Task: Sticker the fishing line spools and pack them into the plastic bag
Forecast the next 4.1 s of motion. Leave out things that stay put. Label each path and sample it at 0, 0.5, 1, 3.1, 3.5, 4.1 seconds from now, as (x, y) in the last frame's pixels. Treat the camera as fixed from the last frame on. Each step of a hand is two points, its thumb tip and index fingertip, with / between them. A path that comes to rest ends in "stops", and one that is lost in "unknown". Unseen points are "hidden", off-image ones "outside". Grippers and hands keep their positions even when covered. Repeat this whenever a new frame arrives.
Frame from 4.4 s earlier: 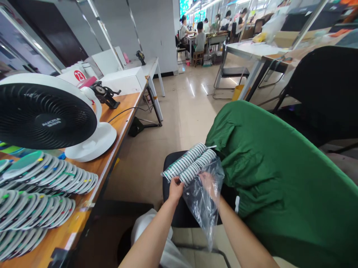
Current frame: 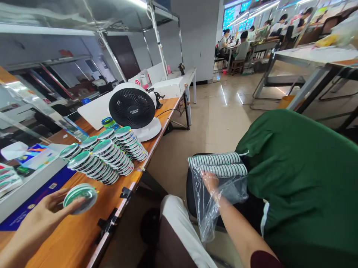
short stack of green spools: (80, 199) (199, 168) (204, 169) (199, 179) (196, 176) (195, 171)
left hand: (85, 192)/(79, 184) (199, 163)/(199, 166) (207, 166)/(205, 169) (216, 217)/(215, 218) (215, 230)/(212, 229) (222, 242)/(213, 240)
right hand: (202, 171)/(205, 177) (201, 172)/(203, 176) (234, 228)/(239, 230) (199, 184)/(202, 174) (193, 183)/(201, 176) (192, 175)/(195, 181)

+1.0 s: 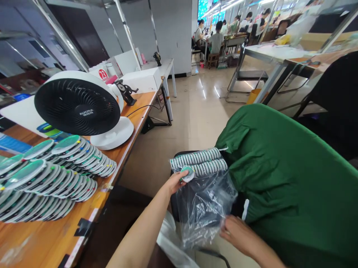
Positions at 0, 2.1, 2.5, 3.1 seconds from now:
short stack of green spools: (187, 174) (182, 184) (180, 181) (178, 175)
left hand: (189, 171)/(188, 173) (202, 229)/(201, 231) (202, 244)/(199, 243) (210, 260)/(201, 257)
right hand: (220, 236)/(226, 237) (183, 189)/(186, 178) (177, 189)/(184, 180) (175, 180)/(180, 185)

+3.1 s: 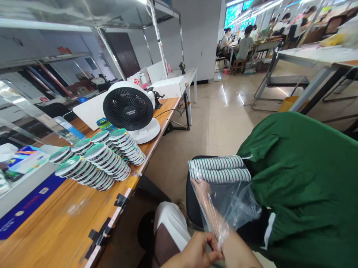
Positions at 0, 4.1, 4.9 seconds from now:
clear plastic bag: (223, 194) (221, 204) (221, 204)
tall stack of green spools: (80, 171) (90, 221) (95, 206)
short stack of green spools: (105, 182) (86, 248) (93, 237)
left hand: (225, 257)/(216, 252) outside/(60, 225) (30, 228)/(73, 215)
right hand: (192, 179)/(196, 185) outside/(18, 235) (77, 252)/(89, 206)

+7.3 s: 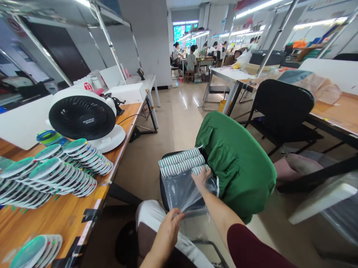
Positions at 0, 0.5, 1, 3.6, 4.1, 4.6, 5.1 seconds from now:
clear plastic bag: (187, 184) (185, 187) (191, 193) (191, 193) (180, 195) stops
tall stack of green spools: (200, 171) (200, 171) (199, 171) (198, 170) (198, 181) stops
tall stack of green spools: (62, 177) (62, 177) (62, 177) (62, 177) (62, 177) (62, 177) (67, 193)
left hand: (171, 226)/(185, 216) (185, 240)/(200, 230) (193, 251)/(204, 239) (191, 254)/(201, 244) outside outside/(15, 225) (41, 203)/(54, 186)

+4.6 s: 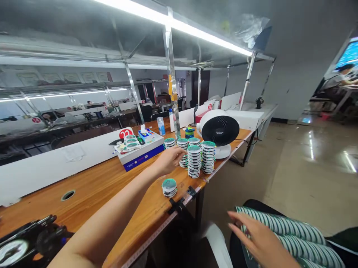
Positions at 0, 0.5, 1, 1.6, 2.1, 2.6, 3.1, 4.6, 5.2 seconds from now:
clear plastic bag: (285, 244) (285, 244) (285, 244) (285, 244) (285, 244) (285, 244) (285, 244) (285, 244) (335, 265)
tall stack of green spools: (194, 159) (195, 157) (195, 157) (168, 175) (165, 174) (166, 175) (165, 175) outside outside
left hand: (185, 156)/(188, 157) (192, 155)/(197, 150) (193, 154)/(197, 150) (168, 169)/(174, 166) (176, 153)/(171, 158) (178, 152)/(180, 151) (161, 160)/(168, 167) outside outside
right hand: (225, 215)/(221, 207) (190, 171)/(201, 169) (191, 169)/(200, 167) (167, 188)/(176, 181) (166, 186)/(176, 171) (165, 185)/(175, 172) (163, 187)/(175, 170) outside outside

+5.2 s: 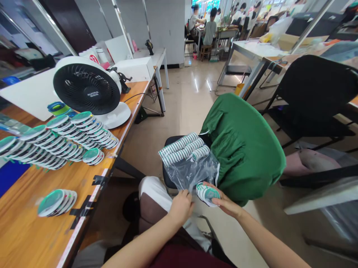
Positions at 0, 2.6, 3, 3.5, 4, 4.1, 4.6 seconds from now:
clear plastic bag: (189, 164) (171, 184) stops
tall stack of green spools: (208, 194) hidden (167, 195) stops
short stack of green spools: (57, 203) (57, 203) (57, 203) (67, 224) (59, 226) (60, 218) (171, 201)
few stacked green spools: (93, 156) (88, 170) (52, 216) (61, 217) (52, 216) (54, 210) (179, 199)
left hand: (192, 203)/(192, 200) (90, 177)/(75, 174) (61, 219)/(29, 220) (61, 196)/(66, 195) (26, 224)/(50, 221) (19, 227)/(51, 214) (162, 200)/(166, 189)

